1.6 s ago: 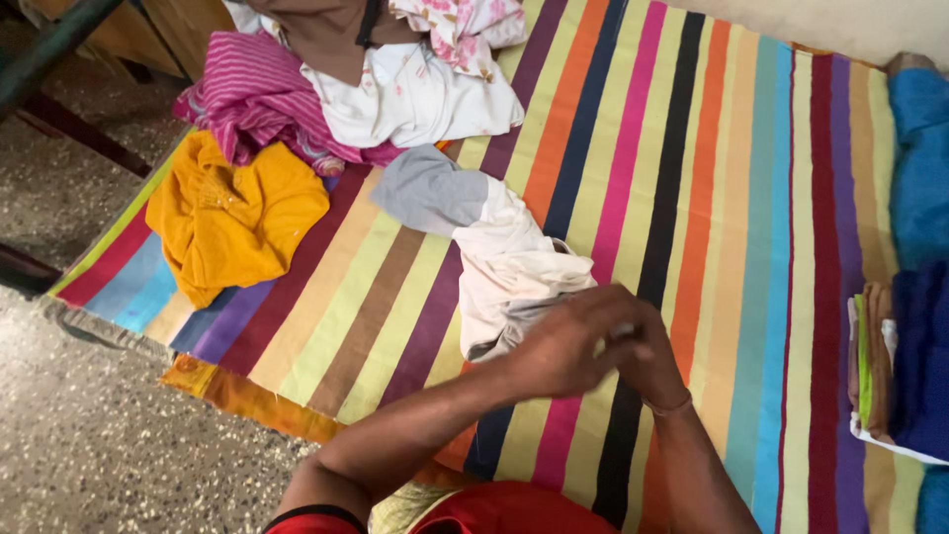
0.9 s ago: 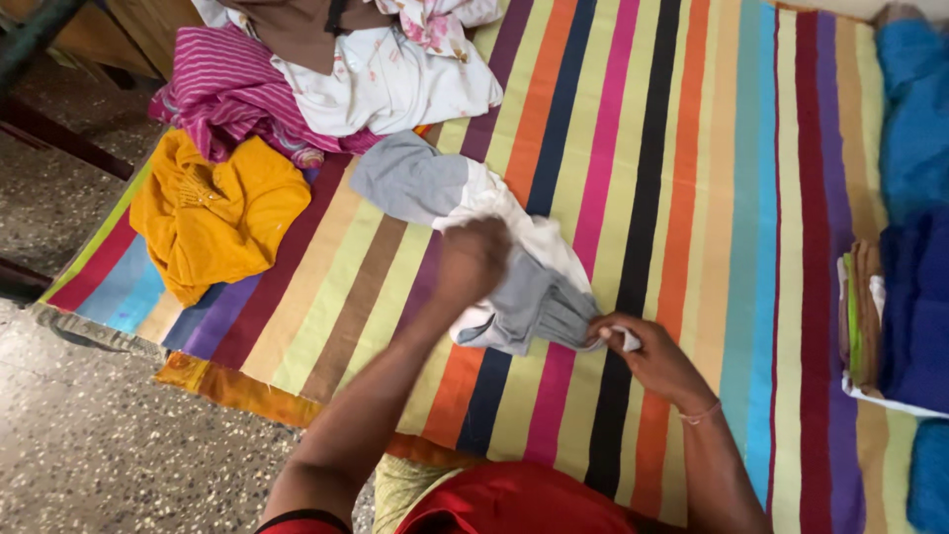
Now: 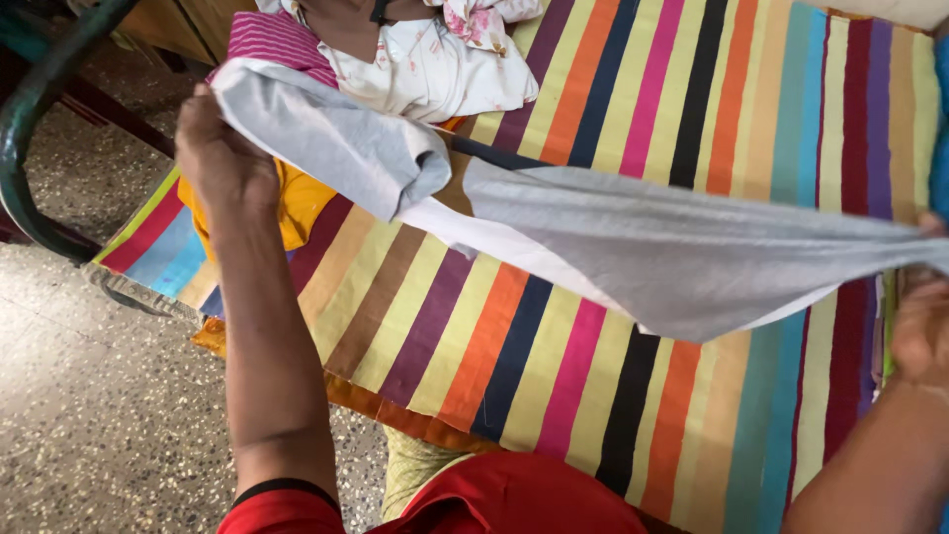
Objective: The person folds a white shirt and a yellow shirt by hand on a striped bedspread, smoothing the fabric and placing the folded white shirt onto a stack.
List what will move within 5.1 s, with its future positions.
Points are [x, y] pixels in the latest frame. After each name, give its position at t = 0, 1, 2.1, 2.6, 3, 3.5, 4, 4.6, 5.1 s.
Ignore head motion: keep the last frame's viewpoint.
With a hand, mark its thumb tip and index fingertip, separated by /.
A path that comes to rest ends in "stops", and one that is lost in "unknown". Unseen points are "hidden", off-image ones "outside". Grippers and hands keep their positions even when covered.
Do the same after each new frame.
white and grey T-shirt: [541, 230] [550, 258] [613, 209] [563, 291] [566, 297] [594, 287] [601, 288] [624, 270] [605, 227]
left hand: [204, 97]/[213, 99] [423, 186]/[423, 177] outside [390, 239]/[350, 214] [419, 275]/[395, 274] [395, 140]/[410, 123] [481, 242]/[463, 241] [388, 140]/[399, 148] [447, 31]/[432, 3]
right hand: outside/[944, 235] [708, 316]/[715, 318] [891, 251]/[913, 233] [716, 374]/[752, 354] [672, 402]/[718, 363] [781, 364]/[796, 354] [748, 378]/[767, 359] [948, 395]/[944, 387] outside

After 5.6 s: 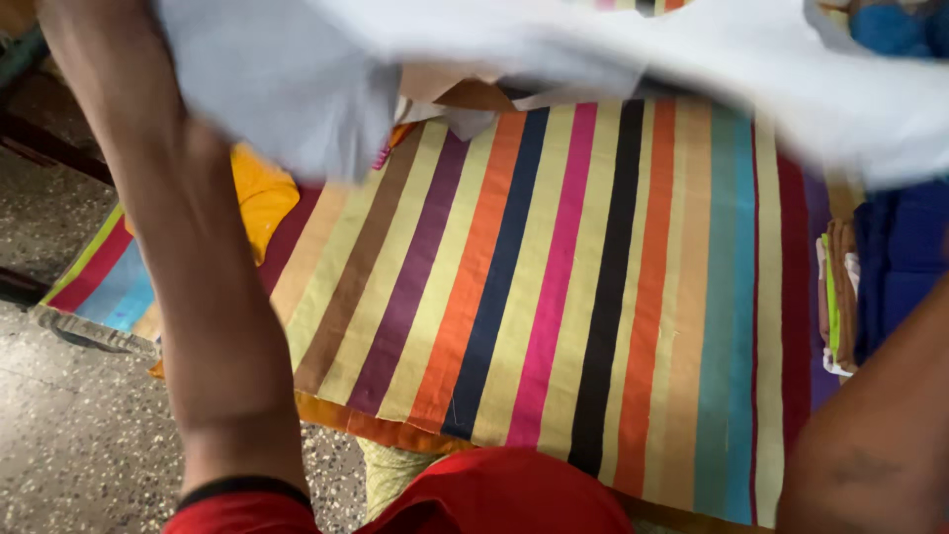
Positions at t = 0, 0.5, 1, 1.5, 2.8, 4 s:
white and grey T-shirt: [549, 37] [515, 246] [519, 257] [519, 277] [504, 265] [503, 266]
left hand: outside [344, 312]/[329, 284] [337, 266]/[322, 261] [339, 269]/[320, 259] [374, 210]/[355, 195] [377, 210]/[358, 196]
right hand: [936, 158]/[938, 153] [725, 323]/[744, 296] [701, 367]/[733, 340] [715, 443]/[733, 430] [665, 287]/[679, 272] [665, 304]/[679, 285]

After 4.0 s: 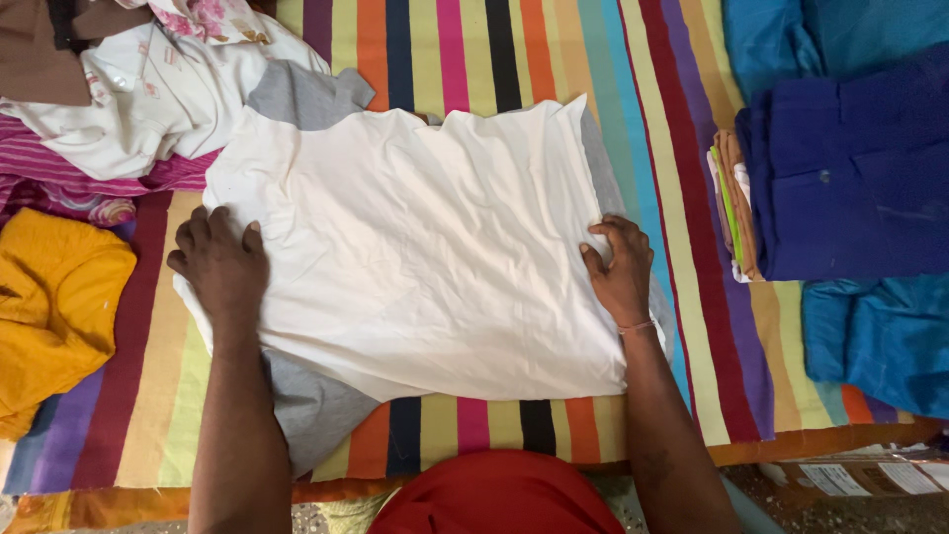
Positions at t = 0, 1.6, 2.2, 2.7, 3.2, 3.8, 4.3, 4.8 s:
white and grey T-shirt: [418, 255] hidden [428, 257] [439, 262] [454, 254] [463, 269] [454, 251] [456, 250]
white floral garment: [156, 101] [156, 101] [156, 101] [156, 101] [156, 101] [138, 83] [151, 96] [151, 96]
right hand: [584, 251]/[592, 231] [792, 405]/[793, 406] [601, 159]/[601, 152] [575, 111]/[587, 111] [630, 100]/[638, 93] [622, 134]/[640, 110] [614, 129]/[638, 96] [664, 100]/[653, 101]

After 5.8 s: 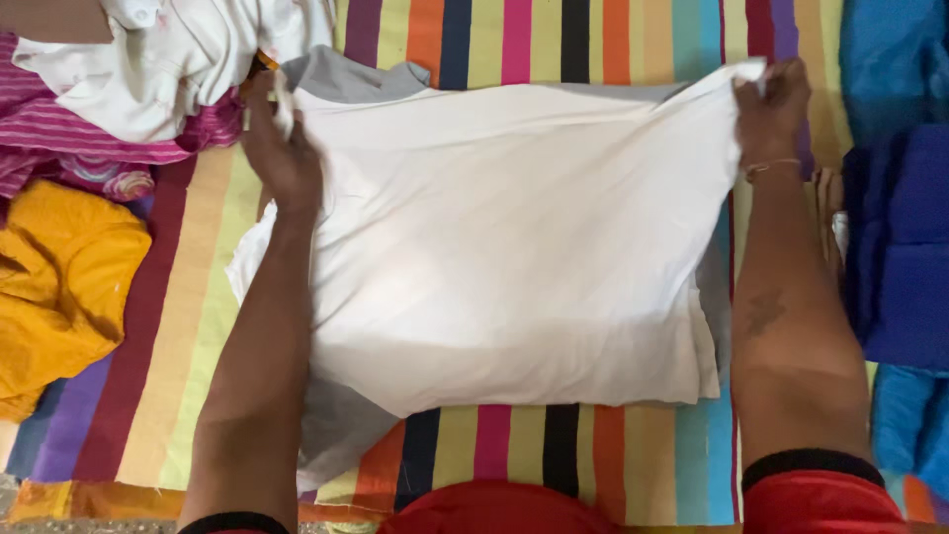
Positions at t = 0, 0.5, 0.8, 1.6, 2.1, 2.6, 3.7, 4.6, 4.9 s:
white and grey T-shirt: [497, 249] [481, 241] [475, 250] [484, 263] [488, 274] [489, 284] [490, 269] [481, 280] [479, 289]
left hand: [290, 117]/[265, 72] [454, 262]/[435, 201] [534, 392]/[538, 320] [524, 430]/[537, 395] [389, 437]/[394, 411] [323, 440]/[347, 417] [301, 432]/[317, 382] [266, 269]/[242, 269] [253, 290]/[220, 290]
right hand: [744, 80]/[768, 68] [722, 205]/[735, 187] [700, 284]/[728, 262] [716, 373]/[734, 373] [731, 406]/[747, 415] [746, 424]/[751, 415] [728, 423]/[744, 411] [696, 136]/[708, 119] [694, 129]/[712, 119]

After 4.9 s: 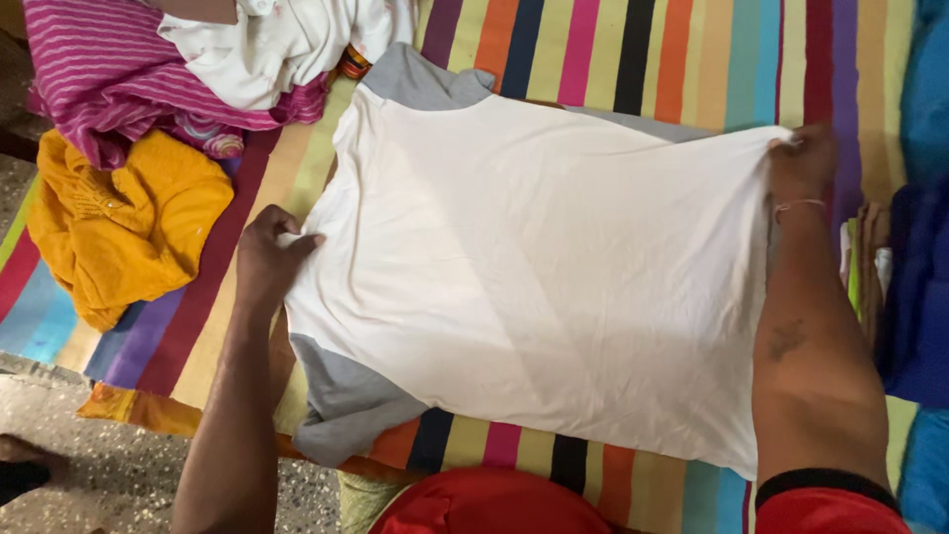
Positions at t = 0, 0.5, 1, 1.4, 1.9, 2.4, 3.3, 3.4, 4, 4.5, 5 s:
white and grey T-shirt: [526, 274] [527, 275] [528, 269] [545, 271] [546, 264] [545, 263] [550, 266] [551, 264] [525, 250] stops
left hand: [323, 242]/[295, 237] [313, 252]/[277, 245] [319, 158]/[311, 151] [422, 85]/[397, 88] [398, 40]/[392, 29] [412, 63]/[399, 45] [388, 64]/[386, 35] [389, 58]/[389, 29] [521, 193]/[507, 143] [523, 259]/[514, 198] [504, 255]/[496, 200]
right hand: [758, 147]/[778, 138] [816, 138]/[839, 128] [798, 126]/[809, 124] [787, 125]/[812, 138] [811, 144]/[828, 148] [810, 141]/[831, 131] [817, 126]/[810, 118] [822, 124]/[822, 112] [771, 213]/[823, 189] [763, 226]/[792, 201] [805, 143]/[805, 138]

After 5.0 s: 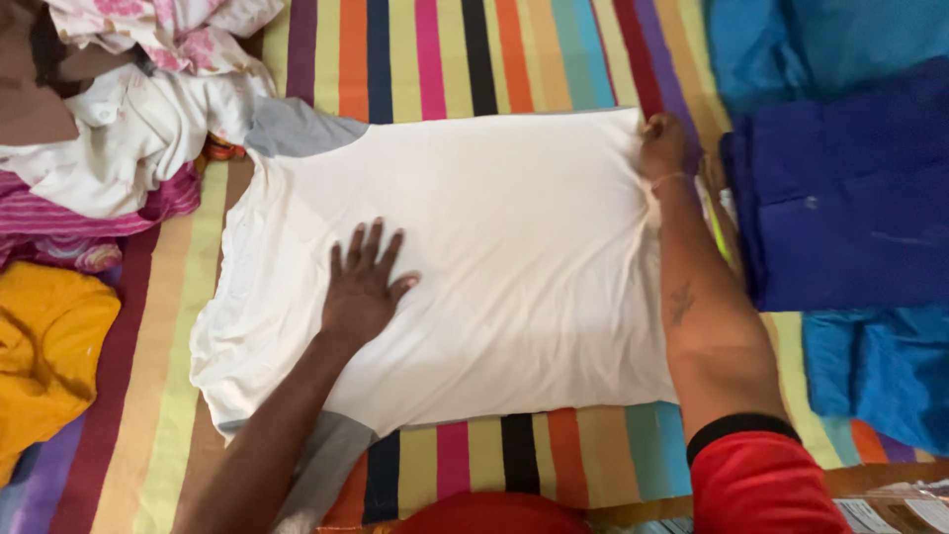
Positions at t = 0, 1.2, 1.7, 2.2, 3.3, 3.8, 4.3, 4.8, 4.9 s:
white and grey T-shirt: [437, 270] [467, 272] [465, 266] [438, 276] [451, 264] [453, 269] [462, 265] [457, 256] [453, 255]
left hand: [415, 280]/[394, 233] [278, 158]/[237, 139] [251, 135]/[235, 128] [425, 279]/[402, 231] [385, 426]/[405, 395] [384, 427]/[417, 397] [268, 349]/[220, 330] [225, 333]/[199, 336] [229, 339]/[192, 334]
right hand: [652, 122]/[651, 118] [634, 102]/[647, 108] [656, 90]/[663, 90] [510, 239]/[520, 195] [674, 395]/[676, 374] [708, 378]/[701, 371] [673, 382]/[671, 363] [677, 372]/[678, 363] [675, 373]/[676, 364]

